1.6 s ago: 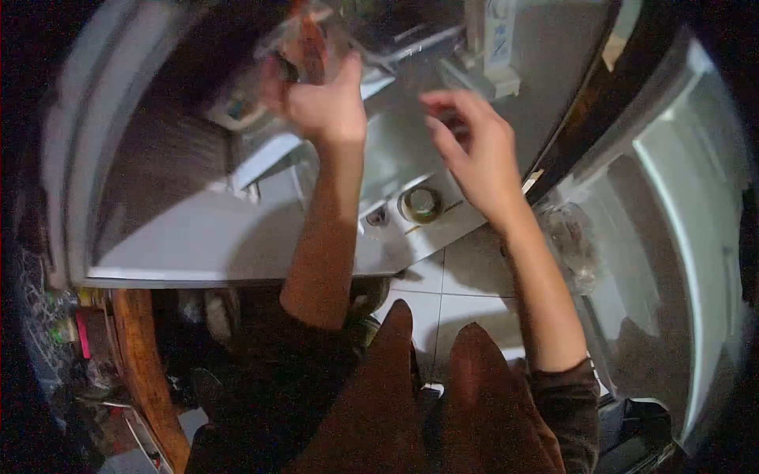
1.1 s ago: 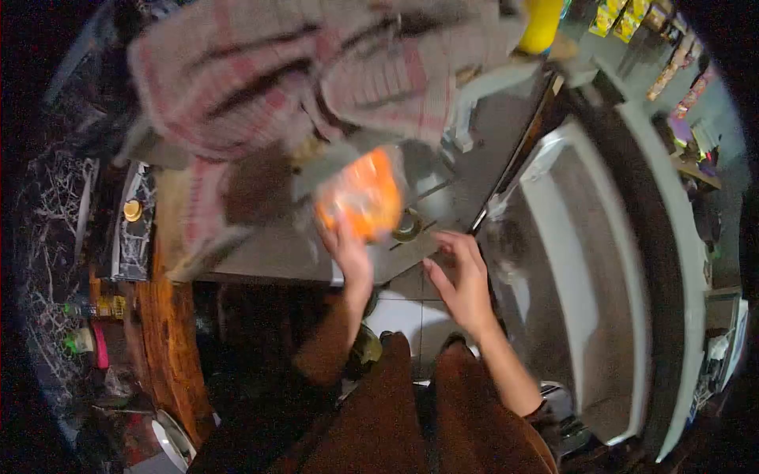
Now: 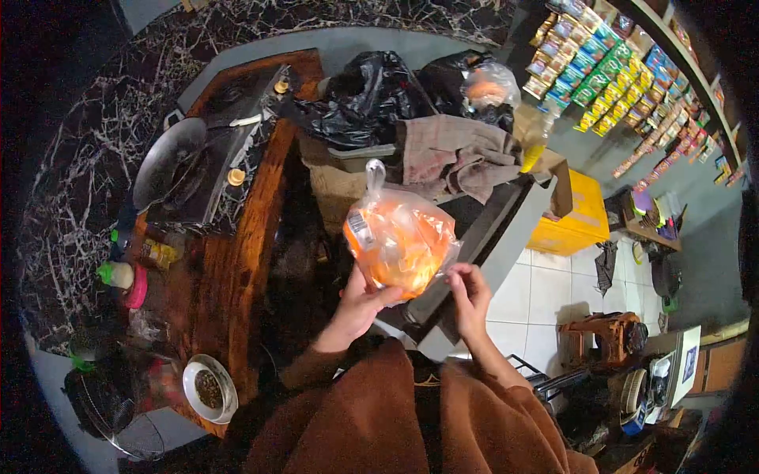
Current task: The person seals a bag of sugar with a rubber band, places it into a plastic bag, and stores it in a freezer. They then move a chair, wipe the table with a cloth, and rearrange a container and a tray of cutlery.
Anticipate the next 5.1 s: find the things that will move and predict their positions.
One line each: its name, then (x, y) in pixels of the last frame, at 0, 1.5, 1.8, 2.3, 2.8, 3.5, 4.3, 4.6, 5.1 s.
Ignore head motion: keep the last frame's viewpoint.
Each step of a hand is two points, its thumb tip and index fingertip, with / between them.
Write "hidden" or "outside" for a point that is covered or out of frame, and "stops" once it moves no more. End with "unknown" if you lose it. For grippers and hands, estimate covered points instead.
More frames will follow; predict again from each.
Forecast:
clear plastic bag with orange packet: (400, 241) (650, 267) (670, 269) (687, 301) (689, 298) (690, 299) (685, 360) (672, 374) hidden
white freezer lid with blue sticker: hidden (686, 359) (686, 359) (686, 359) (686, 359) (684, 356) (705, 374) (704, 377) (696, 352)
left hand: (399, 287)/(384, 247) (644, 272)/(644, 268) (666, 268)/(665, 268) (686, 289)/(682, 295) (690, 288)/(686, 293) (692, 288)/(687, 294) (684, 352)/(686, 353) (670, 368)/(672, 373) (704, 328)/(700, 336)
right hand: (449, 278)/(452, 268) (650, 277)/(649, 278) (670, 282)/(667, 283) (685, 310)/(683, 311) (683, 326)/(684, 331) (684, 335)/(686, 337) (720, 354)/(722, 361) (720, 357)/(722, 362) (703, 333)/(706, 337)

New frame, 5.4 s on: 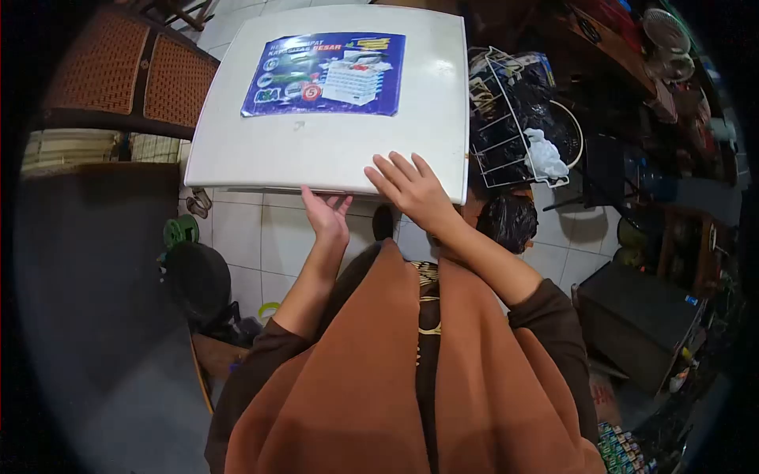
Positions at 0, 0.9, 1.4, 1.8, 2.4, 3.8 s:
white freezer lid with blue sticker: (330, 104) (354, 86) stops
black folding chair: (613, 179) (613, 179) (613, 179) (613, 179) (613, 179) (621, 195)
left hand: (304, 183)/(321, 176) (549, 293)/(544, 279) (597, 307)/(595, 299) (651, 270)/(646, 264) (670, 264)/(664, 262) (619, 226)/(613, 225)
right hand: (394, 188)/(375, 167) (543, 337)/(547, 326) (590, 347)/(595, 339) (636, 305)/(639, 297) (662, 292)/(665, 287) (623, 228)/(621, 227)

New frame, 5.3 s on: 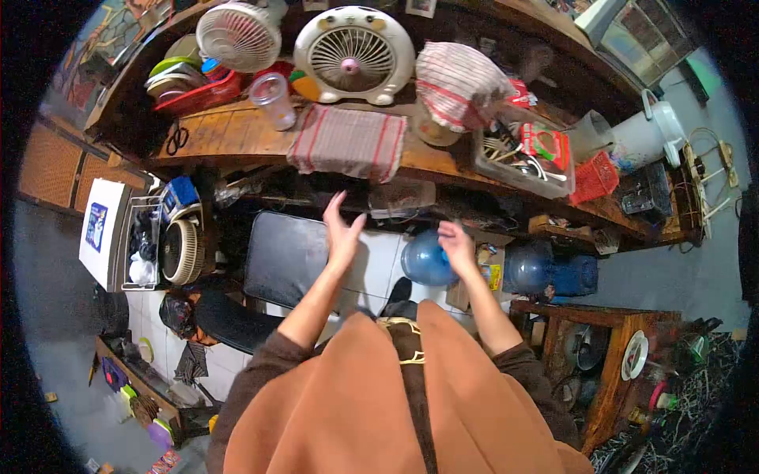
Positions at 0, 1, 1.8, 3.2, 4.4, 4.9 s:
white cloth with red stripes: (460, 83) (437, 43) (329, 163) (279, 151) (173, 65) hidden
gray cloth with red stripes: (347, 141) (347, 141) (347, 141) (301, 189) (184, 89) (207, 82)
left hand: (363, 217)/(341, 195) (358, 29)/(360, 20) (283, 156)/(276, 144) (248, 161)/(235, 150) (182, 46)/(177, 36) unknown
right hand: (439, 238)/(440, 224) (489, 57)/(487, 37) (383, 176)/(378, 173) (341, 145)/(326, 134) (177, 27)/(183, 27) unknown

